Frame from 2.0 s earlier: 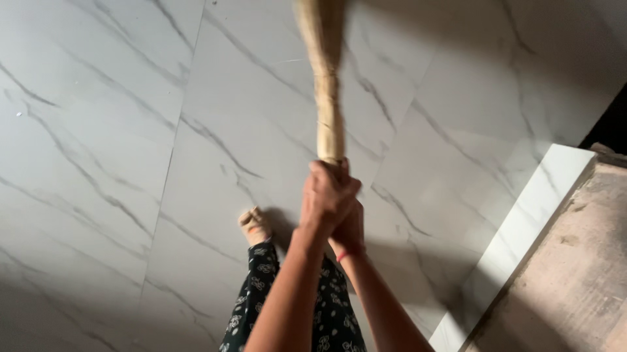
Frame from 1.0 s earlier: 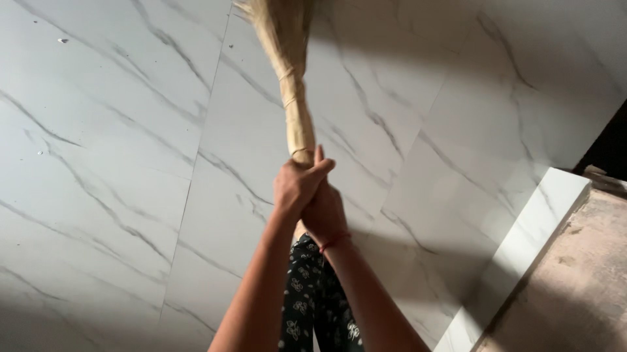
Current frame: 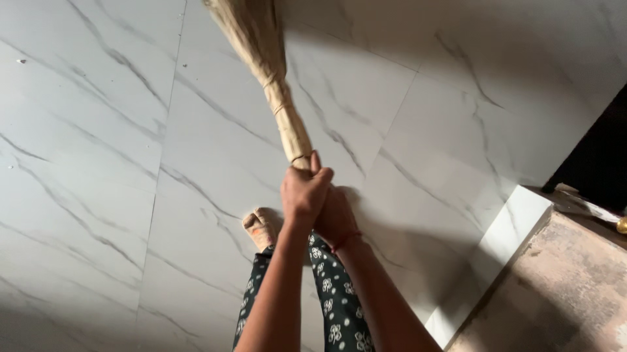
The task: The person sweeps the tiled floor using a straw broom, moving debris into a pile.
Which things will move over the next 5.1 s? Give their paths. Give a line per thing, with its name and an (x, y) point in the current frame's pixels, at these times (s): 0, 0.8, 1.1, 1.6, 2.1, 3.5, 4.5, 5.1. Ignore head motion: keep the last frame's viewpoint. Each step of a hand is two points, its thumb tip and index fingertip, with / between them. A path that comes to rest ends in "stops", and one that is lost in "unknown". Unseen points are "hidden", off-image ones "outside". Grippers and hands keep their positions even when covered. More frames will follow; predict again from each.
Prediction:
straw broom: (274, 83) (298, 98) (272, 68) (321, 82) (366, 79) (455, 152) (489, 184) (464, 185)
left hand: (326, 173)/(318, 183) (334, 180)/(324, 189) (322, 171)/(305, 172) (345, 163)/(334, 168) (405, 185)/(382, 180) (460, 228)/(444, 223) (485, 254)/(470, 245) (450, 276)/(420, 254)
right hand: (297, 201)/(305, 187) (303, 204)/(321, 169) (282, 194)/(297, 166) (313, 193)/(322, 182) (364, 206)/(381, 177) (414, 237)/(424, 227) (436, 258)/(445, 247) (404, 277)/(419, 264)

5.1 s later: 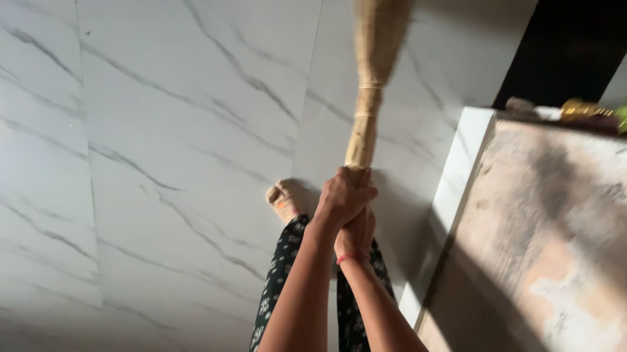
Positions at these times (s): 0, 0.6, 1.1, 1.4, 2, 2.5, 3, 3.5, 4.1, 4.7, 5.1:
straw broom: (370, 86) (320, 131) (411, 201) (367, 202) (400, 225) (306, 176) (352, 162) (255, 149) (288, 129) (154, 117) (235, 114)
left hand: (373, 189)/(349, 177) (347, 213)/(323, 205) (403, 274)/(389, 255) (375, 268)/(355, 253) (384, 293)/(366, 272) (334, 243)/(320, 244) (357, 244)/(338, 233) (297, 211)/(295, 216) (291, 186)/(287, 199) (221, 177)/(223, 189) (259, 179)/(261, 195)
right hand: (328, 200)/(346, 186) (307, 230)/(323, 214) (361, 272)/(372, 260) (337, 276)/(362, 255) (332, 289)/(351, 273) (309, 256)/(319, 239) (322, 253)/(336, 241) (279, 236)/(285, 215) (257, 209)/(285, 183) (207, 211)/(221, 180) (241, 215)/(254, 187)

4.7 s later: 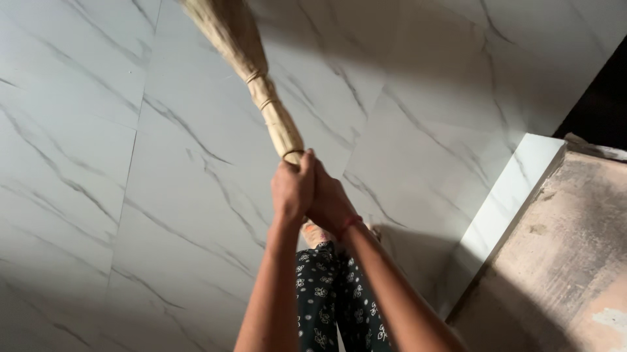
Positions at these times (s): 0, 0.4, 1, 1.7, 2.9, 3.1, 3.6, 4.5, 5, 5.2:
straw broom: (258, 78) (333, 93) (381, 20) outside outside outside outside outside outside outside
left hand: (310, 154)/(299, 168) (349, 164)/(340, 181) (416, 107)/(393, 132) (339, 58)/(334, 100) outside/(420, 42) outside/(449, 47) outside/(410, 41) (346, 41)/(340, 83) (414, 14)/(398, 56) (399, 23)/(386, 64)
right hand: (294, 187)/(307, 158) (315, 198)/(332, 172) (381, 148)/(402, 119) (331, 103)/(341, 59) (403, 52)/(439, 6) (451, 43)/(443, 50) (422, 34)/outside (343, 85)/(356, 37) (371, 78)/(411, 43) (385, 72)/(404, 23)

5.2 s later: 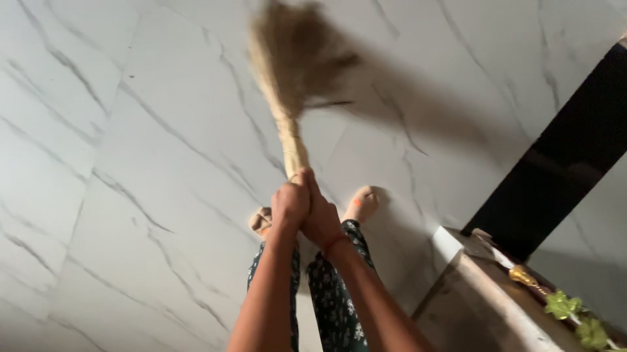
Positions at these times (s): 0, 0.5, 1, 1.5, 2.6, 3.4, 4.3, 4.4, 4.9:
straw broom: (286, 117) (352, 79) (310, 74) (421, 52) (464, 68) (616, 81) outside outside (506, 45)
left hand: (305, 167)/(300, 187) (361, 150)/(358, 166) (341, 135)/(347, 150) (399, 116)/(386, 140) (476, 129)/(460, 151) (596, 144)/(567, 154) (569, 60)/(544, 86) (572, 69)/(542, 96) (524, 97)/(487, 120)
right hand: (291, 204)/(311, 164) (352, 188)/(376, 148) (355, 168)/(357, 127) (369, 156)/(412, 121) (460, 160)/(470, 136) (543, 143)/(548, 128) (572, 85)/(553, 70) (555, 103)/(558, 83) (472, 134)/(484, 120)

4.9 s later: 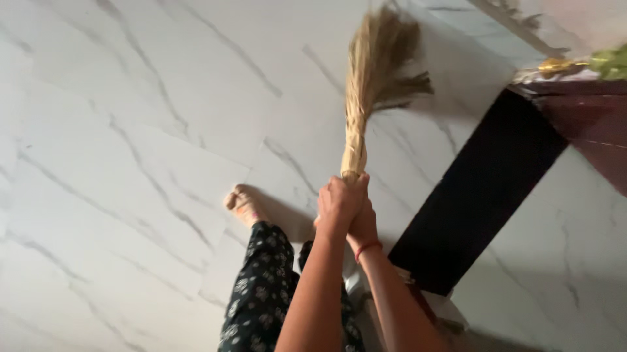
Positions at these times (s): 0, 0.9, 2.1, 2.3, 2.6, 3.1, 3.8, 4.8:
straw broom: (356, 117) (297, 87) (188, 13) outside outside outside (137, 19) (80, 40)
left hand: (366, 172)/(346, 187) (313, 143)/(306, 152) (218, 69)/(232, 101) (183, 32)/(213, 61) (198, 68)/(226, 94) (190, 34)/(220, 70) (155, 95)/(180, 127) (111, 123)/(142, 148)
right hand: (331, 202)/(349, 185) (262, 154)/(286, 133) (191, 93)/(211, 80) (180, 70)/(200, 39) (175, 113)/(207, 67) (176, 66)/(199, 30) (100, 144)/(137, 107) (60, 169)/(94, 132)

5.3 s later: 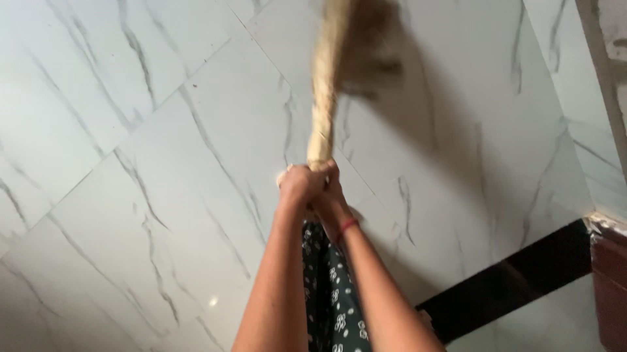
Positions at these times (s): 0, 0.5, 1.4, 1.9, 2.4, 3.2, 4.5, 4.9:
straw broom: (324, 96) (377, 113) (297, 103) (263, 139) (238, 101) (242, 120) (188, 169) (146, 141)
left hand: (332, 164)/(315, 182) (389, 189)/(375, 195) (322, 185)/(319, 194) (275, 193)/(264, 211) (254, 181)/(254, 197) (276, 205)/(275, 214) (186, 224)/(184, 242) (175, 193)/(186, 210)
right hand: (303, 184)/(323, 159) (347, 221)/(371, 193) (295, 204)/(312, 182) (258, 201)/(267, 200) (243, 197)/(256, 172) (256, 226)/(274, 191) (180, 230)/(197, 216) (160, 213)/(184, 180)

